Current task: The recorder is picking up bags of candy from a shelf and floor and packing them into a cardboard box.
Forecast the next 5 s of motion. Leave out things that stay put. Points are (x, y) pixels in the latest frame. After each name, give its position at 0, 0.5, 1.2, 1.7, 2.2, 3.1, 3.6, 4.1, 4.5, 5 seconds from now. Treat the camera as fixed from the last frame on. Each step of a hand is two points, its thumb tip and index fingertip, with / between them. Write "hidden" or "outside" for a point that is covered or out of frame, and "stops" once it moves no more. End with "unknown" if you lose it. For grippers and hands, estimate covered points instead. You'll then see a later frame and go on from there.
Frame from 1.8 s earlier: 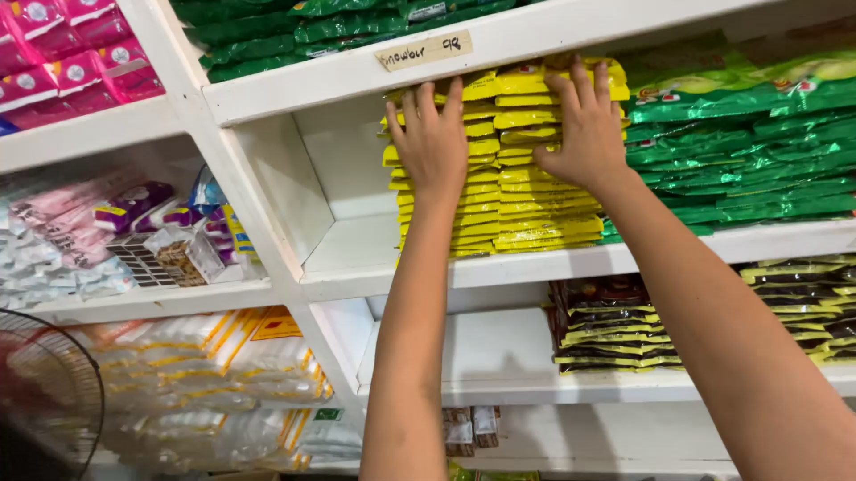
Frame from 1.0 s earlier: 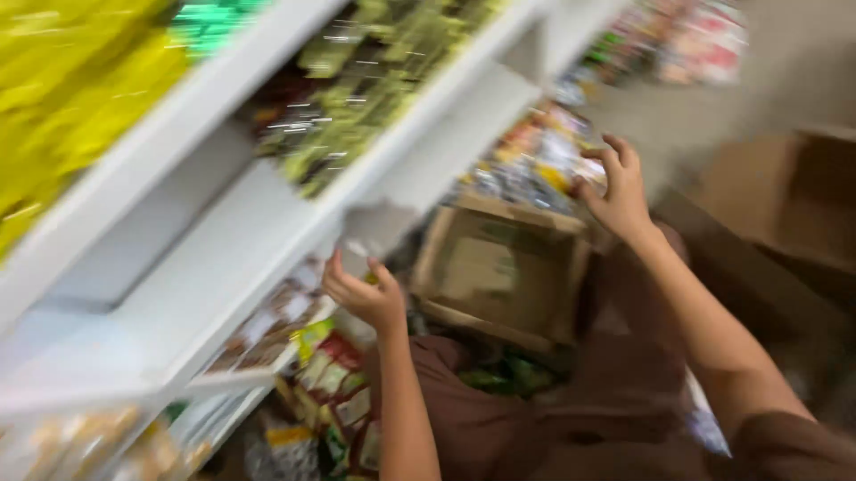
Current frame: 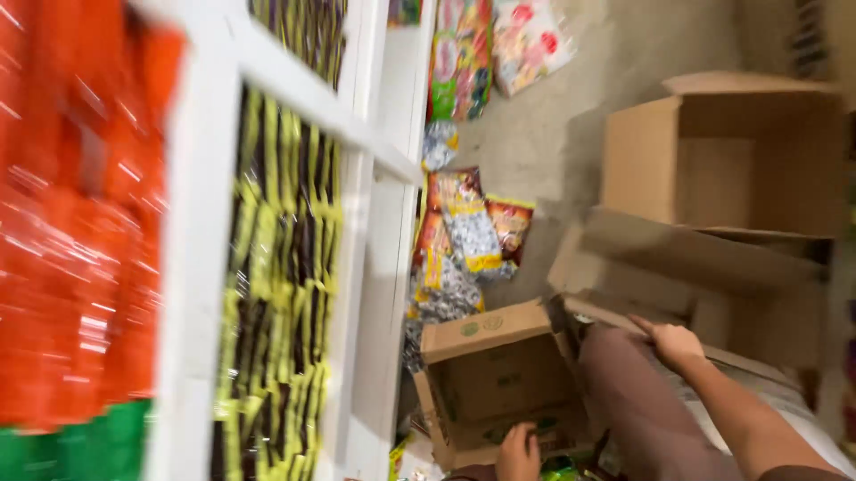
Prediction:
long cardboard box with open flaps: (695, 294) (653, 315) (676, 297) (702, 194) (667, 176) (443, 223) (460, 314) outside (497, 461) (497, 461)
square cardboard box with one flap: (729, 160) (729, 160) (729, 160) (729, 160) (729, 160) (729, 160) (729, 160) (729, 160) (729, 160) (619, 333)
left hand: (532, 434)/(530, 424) (432, 415)/(430, 407) (514, 447)/(510, 421) (560, 241)/(489, 183) (528, 239)/(515, 233) (480, 326)/(450, 354) (593, 371)/(587, 386) outside (616, 336)/(643, 349) (596, 290)/(596, 313)
right hand: (650, 340)/(632, 312) (641, 383)/(610, 337) (694, 377)/(625, 346) (678, 308)/(632, 271) (679, 264)/(656, 238) outside outside outside (787, 60)/(762, 58) (616, 86)/(609, 88)

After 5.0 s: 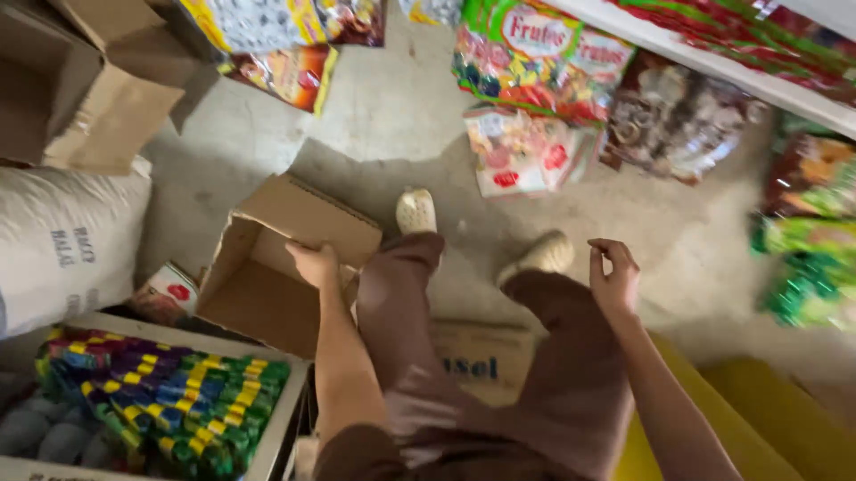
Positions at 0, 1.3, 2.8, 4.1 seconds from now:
square cardboard box with one flap: (281, 267) (314, 187) (382, 195) (382, 195)
green Frutos candy bag: (508, 51) (508, 51) (525, 79) (429, 197)
left hand: (328, 245)/(297, 246) (394, 174)/(385, 158) (527, 98)/(531, 64) (405, 195)/(410, 165)
right hand: (597, 249)/(595, 243) (608, 165)/(613, 142) (609, 153)/(632, 133) (543, 160)/(549, 145)

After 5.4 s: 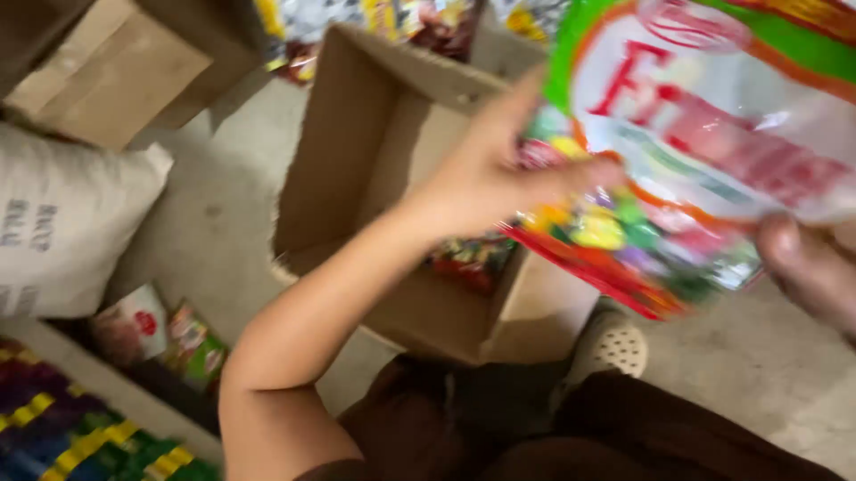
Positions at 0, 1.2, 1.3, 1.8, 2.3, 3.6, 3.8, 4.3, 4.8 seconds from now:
green Frutos candy bag: (695, 154) (458, 258) (463, 270) (463, 270) (463, 270) (378, 230) stops
green Frutos candy bag: hidden (735, 148) (754, 147) (647, 178) (418, 219) (455, 267) stops
green Frutos candy bag: hidden (605, 110) (605, 110) (605, 110) (605, 110) (605, 110) (605, 110) (605, 110) (635, 108)
left hand: (592, 189)/(584, 64) (446, 255)/(430, 221) (468, 245)/(453, 227) (575, 220)/(579, 166) (378, 220)/(393, 185) (348, 233)/(354, 219) (355, 261)/(380, 191) (439, 287)/(442, 240) (612, 103)/(608, 80)
right hand: (740, 159)/(731, 112) (728, 159)/(741, 145) (743, 161)/(767, 141) (694, 214)/(700, 166) (505, 257)/(502, 204) (534, 253)/(507, 226) (534, 255)/(509, 228) (604, 197)/(589, 184) (645, 151)/(661, 149)

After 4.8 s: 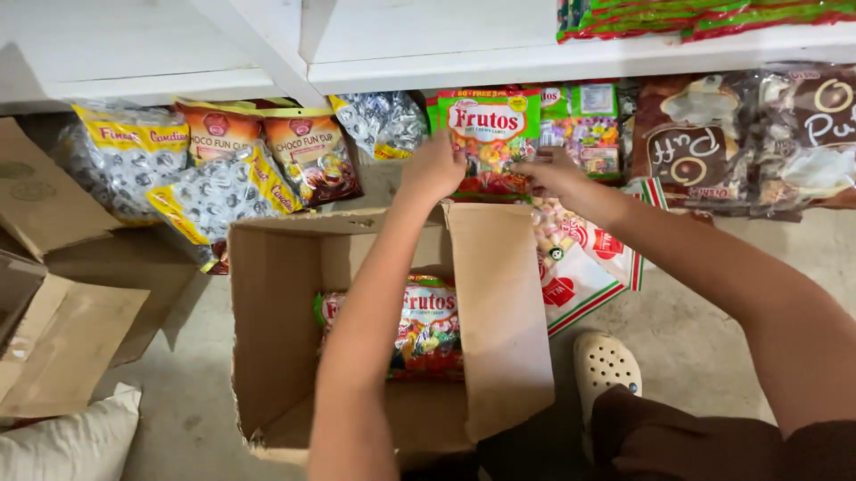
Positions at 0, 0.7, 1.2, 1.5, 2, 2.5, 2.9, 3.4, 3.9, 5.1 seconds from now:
green Frutos candy bag: (484, 142) (528, 157) (390, 296) (345, 355) (344, 339) (335, 338) (335, 345) stops
green Frutos candy bag: hidden hidden hidden (475, 153) (475, 153) (475, 153) (475, 153) (465, 143) (462, 139) (404, 284)
left hand: (459, 150)/(448, 135) (467, 122)/(473, 133) (316, 322)/(325, 279) (321, 352)/(304, 338) (328, 350)/(320, 333) (352, 351)/(338, 324) (429, 179)/(422, 171) (445, 162)/(424, 144) (454, 171)/(425, 143) (333, 344)/(309, 296)
right hand: (514, 167)/(528, 159) (584, 124)/(585, 129) (432, 351)/(433, 352) (372, 366)/(377, 370) (385, 447)/(358, 423) (428, 395)/(420, 387) (495, 179)/(482, 153) (497, 164)/(518, 141) (482, 159)/(484, 140) (467, 189)/(447, 202)

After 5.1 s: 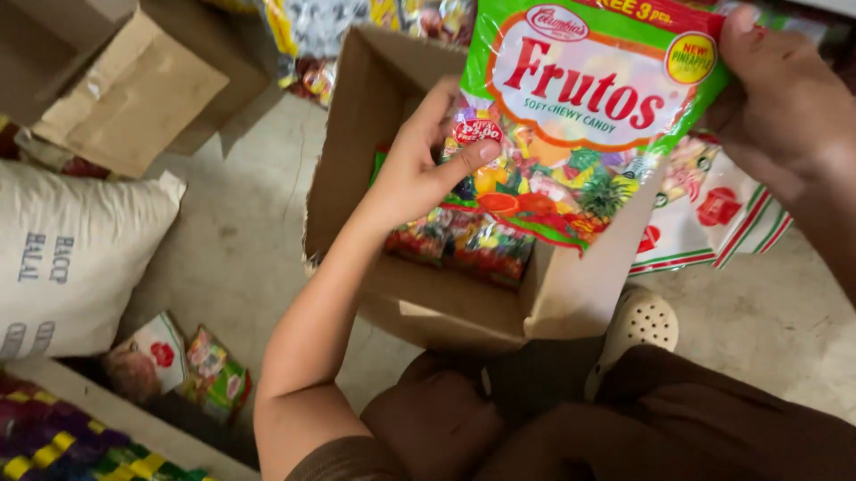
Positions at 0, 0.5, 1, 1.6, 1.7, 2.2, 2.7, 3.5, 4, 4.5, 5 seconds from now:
green Frutos candy bag: (575, 118) (496, 170) (489, 238) (500, 236) (498, 236) (497, 230) (503, 223) (505, 232) stops
green Frutos candy bag: (741, 89) (741, 89) (741, 89) (741, 89) (741, 89) (741, 89) (741, 89) (751, 63) (794, 70) (796, 101) (650, 110)
left hand: (493, 144)/(485, 85) (446, 196)/(455, 173) (458, 241)/(455, 242) (479, 262)/(467, 244) (492, 274)/(498, 259) (502, 287)/(528, 272) (548, 269)/(550, 257) (692, 180)/(721, 118) (710, 159)/(706, 124) (727, 110)/(725, 80) (561, 73)/(590, 74)
right hand: (741, 4)/(678, 32) (572, 133)/(582, 137) (541, 198)/(545, 202) (548, 209)/(550, 211) (551, 210)/(552, 212) (558, 213)/(557, 209) (569, 150)/(556, 130) (742, 99)/(802, 80) (803, 71)/(810, 64) outside (783, 75)/(744, 91)

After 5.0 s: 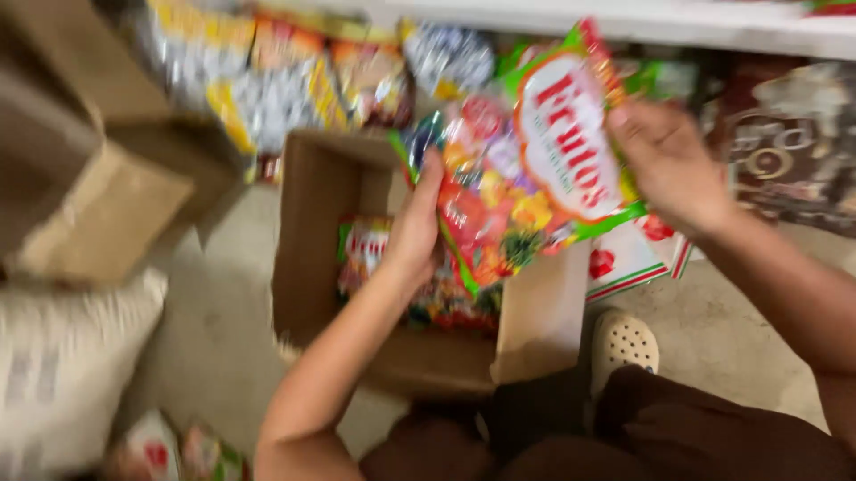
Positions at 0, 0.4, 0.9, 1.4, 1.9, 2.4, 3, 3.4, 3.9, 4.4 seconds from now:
green Frutos candy bag: (522, 167) (416, 204) (383, 240) (377, 262) (373, 261) (388, 273) stops
green Frutos candy bag: (539, 86) (539, 86) (539, 86) (539, 86) (539, 86) (539, 86) (556, 96) (590, 44) (499, 136) (428, 198)
left hand: (435, 154)/(469, 146) (339, 240)/(332, 211) (332, 266)/(335, 267) (370, 311)/(374, 274) (383, 309)/(381, 267) (474, 214)/(483, 176) (535, 177)/(539, 143) (502, 147)/(466, 91) (464, 166)/(444, 122) (366, 184)/(370, 156)
right hand: (618, 121)/(599, 136) (450, 139)/(465, 161) (373, 206)/(383, 208) (370, 227)/(379, 227) (379, 207)/(373, 200) (595, 90)/(603, 86) (573, 108)/(574, 107) (636, 84)/(623, 44) (584, 42)/(549, 57) (596, 107)/(577, 102)

